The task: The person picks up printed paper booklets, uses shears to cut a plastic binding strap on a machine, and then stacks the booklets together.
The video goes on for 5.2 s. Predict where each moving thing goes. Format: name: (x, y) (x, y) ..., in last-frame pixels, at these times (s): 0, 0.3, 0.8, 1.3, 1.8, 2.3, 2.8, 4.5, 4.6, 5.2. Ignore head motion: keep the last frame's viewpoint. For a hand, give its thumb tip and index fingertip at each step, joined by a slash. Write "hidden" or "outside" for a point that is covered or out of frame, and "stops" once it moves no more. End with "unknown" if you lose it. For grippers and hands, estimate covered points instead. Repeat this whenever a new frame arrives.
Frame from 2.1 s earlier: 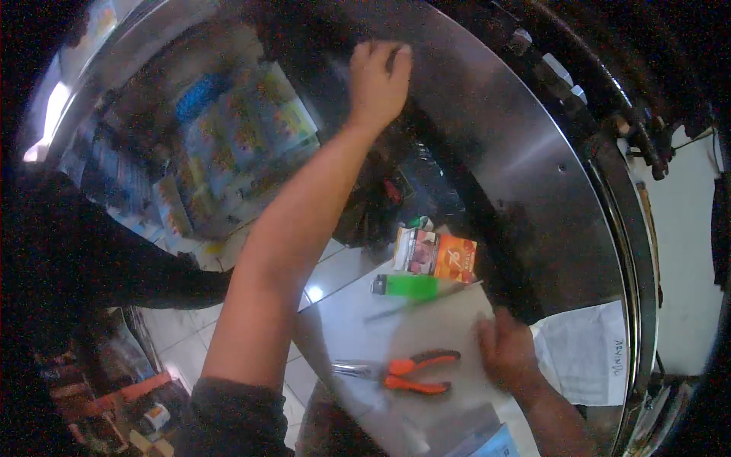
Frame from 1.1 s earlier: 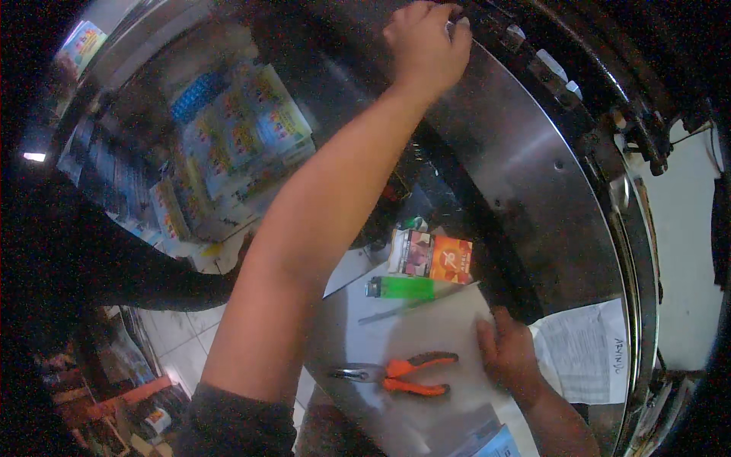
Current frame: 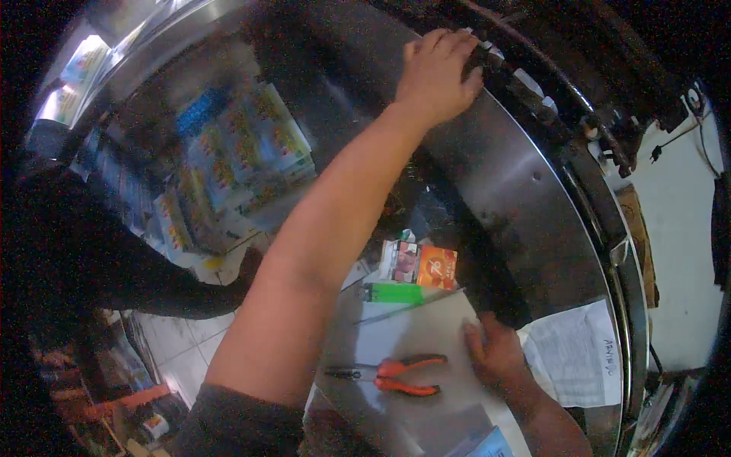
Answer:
left hand: (478, 71)/(474, 36) (475, 76)/(475, 42) (478, 78)/(482, 45) (387, 103)/(378, 111) (397, 133)/(390, 139) (400, 146)/(399, 159) (410, 150)/(402, 162) (406, 143)/(409, 157) (404, 143)/(403, 157) (221, 291)/(222, 267)
right hand: (464, 329)/(475, 321) (464, 330)/(475, 318) (466, 331)/(479, 325) (467, 326)/(479, 320) (469, 331)/(481, 319) (467, 328)/(478, 320) (471, 330)/(482, 325) (473, 331)/(485, 326) (472, 334)/(485, 327) outside/(566, 413)

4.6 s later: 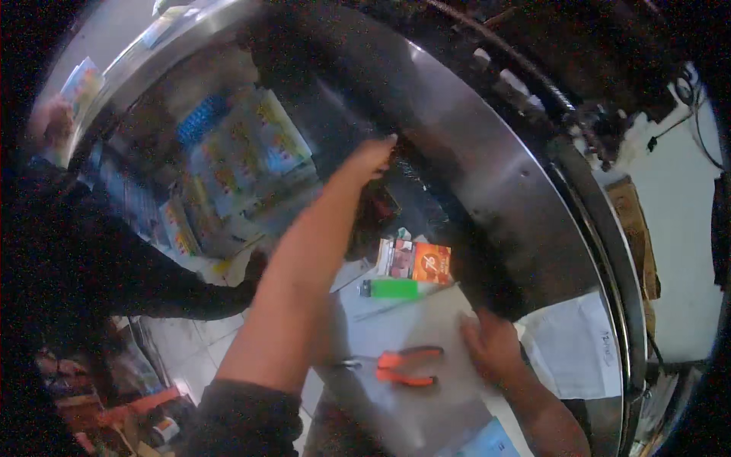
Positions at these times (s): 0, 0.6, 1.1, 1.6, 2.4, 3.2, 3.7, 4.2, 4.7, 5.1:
light blue printed booklet: hidden outside (472, 428) (469, 441) (604, 378) stops
light blue printed booklet: hidden hidden hidden hidden (460, 426) (673, 390) (597, 362) stops
light blue printed booklet: hidden hidden hidden hidden hidden (472, 413) (472, 413) (453, 446) (634, 383) (593, 331)
left hand: (389, 139)/(389, 153) (214, 285)/(214, 263) (371, 369)/(369, 349) (372, 371)/(369, 353) (410, 375)/(406, 359) (404, 366)/(403, 354) (408, 369)/(410, 357) stops
right hand: (460, 323)/(474, 316) (504, 450)/(557, 400) outside/(460, 441) outside/(479, 447) (501, 402)/(525, 373) (641, 426)/(658, 410) (500, 444)/(531, 423) outside/(477, 446) (624, 403)/(637, 388) (463, 449)/(494, 429)

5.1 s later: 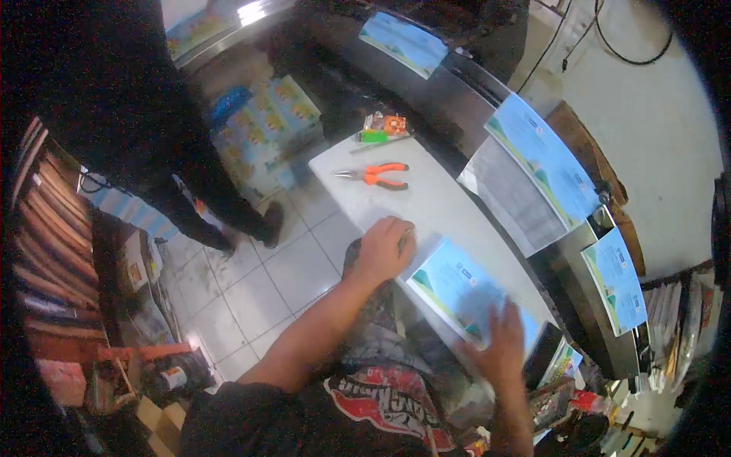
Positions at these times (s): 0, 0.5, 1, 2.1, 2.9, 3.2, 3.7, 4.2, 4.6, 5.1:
light blue printed booklet: (614, 281) (614, 281) (614, 281) (614, 281) (614, 281) (413, 48) (396, 43) (378, 93) (442, 273) (455, 348)
light blue printed booklet: (468, 297) (506, 308) (621, 280) (552, 168) stops
light blue printed booklet: hidden hidden (475, 304) (678, 237) (618, 285) stops
left hand: (412, 237)/(411, 227) (413, 239)/(412, 229) (415, 238)/(414, 229) (417, 236)/(417, 228) (411, 192)/(407, 182) (404, 51)/(403, 59) (365, 37)/(364, 44) (350, 106)/(353, 98) (409, 248)/(395, 210) (419, 288)/(416, 263)
right hand: (478, 339)/(503, 308) (572, 319)/(572, 303) (611, 317)/(616, 300) (660, 301)/(670, 282) (464, 334)/(489, 301) (473, 325)/(490, 298) (491, 312)/(503, 294) (480, 292)/(504, 259) (483, 319)/(494, 286) (462, 371)/(480, 334)

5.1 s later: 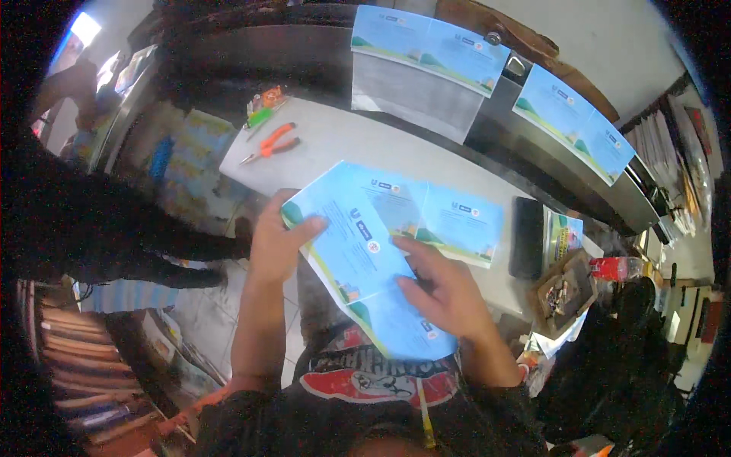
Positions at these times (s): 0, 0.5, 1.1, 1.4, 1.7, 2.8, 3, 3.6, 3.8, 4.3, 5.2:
light blue printed booklet: (368, 260) (386, 276) (384, 268) (386, 254) (405, 214) (501, 160) (614, 41) (410, 40) stops
light blue printed booklet: (573, 123) (573, 123) (573, 123) (573, 123) (573, 123) (573, 123) (573, 123) (573, 123) (573, 123) (573, 123) (225, 39)
light blue printed booklet: (440, 217) (440, 217) (440, 217) (440, 217) (440, 217) (440, 217) (440, 217) (440, 217) (365, 215) (361, 208) (377, 190)
left hand: (321, 220)/(312, 200) (341, 225)/(331, 208) (337, 217)/(324, 199) (339, 200)/(327, 183) (349, 192)/(342, 185) (343, 165)/(343, 160) (345, 166)/(344, 161) (344, 166)/(342, 162) (345, 166)/(344, 162) (346, 168)/(346, 164) (216, 48)/(216, 48)
right hand: (401, 283)/(400, 236) (409, 266)/(419, 256) (397, 277)/(409, 259) (421, 257)/(447, 222) (409, 266)/(425, 218) (582, 141)/(578, 128) (641, 108)/(639, 86) (439, 238)/(449, 196) (428, 273)/(428, 231) (430, 272)/(429, 232) (435, 276)/(426, 245)

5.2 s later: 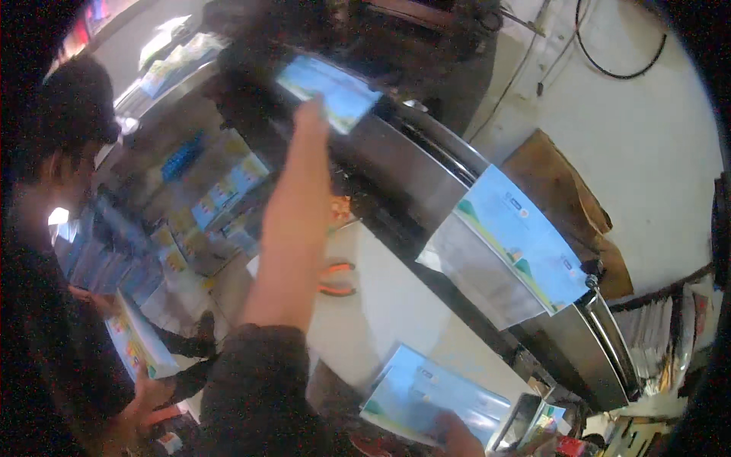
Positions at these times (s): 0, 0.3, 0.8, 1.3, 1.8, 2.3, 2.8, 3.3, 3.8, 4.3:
light blue printed booklet: (329, 94) (332, 139) (420, 309) (485, 413) (562, 395) (613, 351) (529, 255) stops
light blue printed booklet: (434, 400) (459, 414) (611, 356) (521, 301) stops
light blue printed booklet: hidden hidden (431, 415) (431, 415) (431, 415) (431, 415) (430, 411) (530, 381) (605, 378) (605, 378)
left hand: (314, 95)/(313, 93) (319, 157)/(320, 154) (431, 360)/(426, 343) outside/(498, 439) (396, 316)/(393, 300) (404, 321)/(401, 306) (401, 319)/(399, 305) stops
right hand: (436, 442)/(440, 416) (508, 436)/(504, 419) (589, 394)/(595, 376) outside/(502, 439) (591, 432)/(602, 419) (615, 381)/(620, 362) (422, 439)/(443, 411) (578, 409)/(583, 394) (588, 386)/(598, 369) (431, 439)/(445, 416)

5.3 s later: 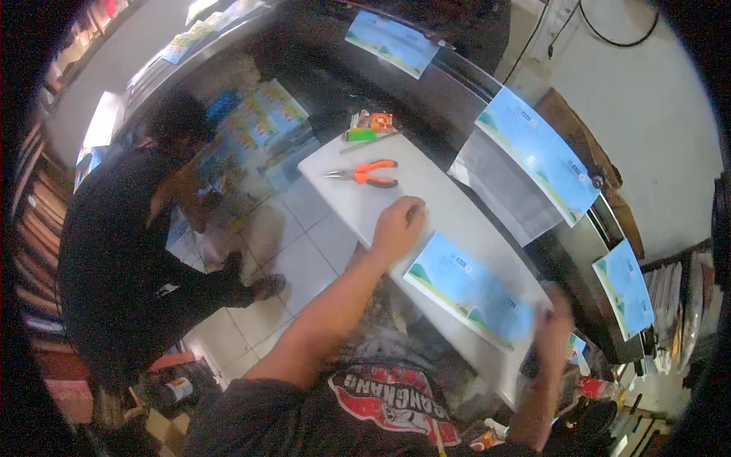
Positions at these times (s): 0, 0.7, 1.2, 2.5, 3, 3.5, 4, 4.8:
light blue printed booklet: (469, 289) (457, 315) (629, 240) (541, 153) stops
light blue printed booklet: hidden hidden (471, 291) (471, 291) (452, 305) (676, 238) (631, 287) (631, 287)
right hand: (547, 315)/(561, 292) (490, 339)/(490, 322) (640, 287)/(644, 271) (497, 328)/(509, 306) (449, 352)/(464, 322) (655, 294)/(665, 276) (542, 312)/(549, 295) (472, 311)/(486, 294)

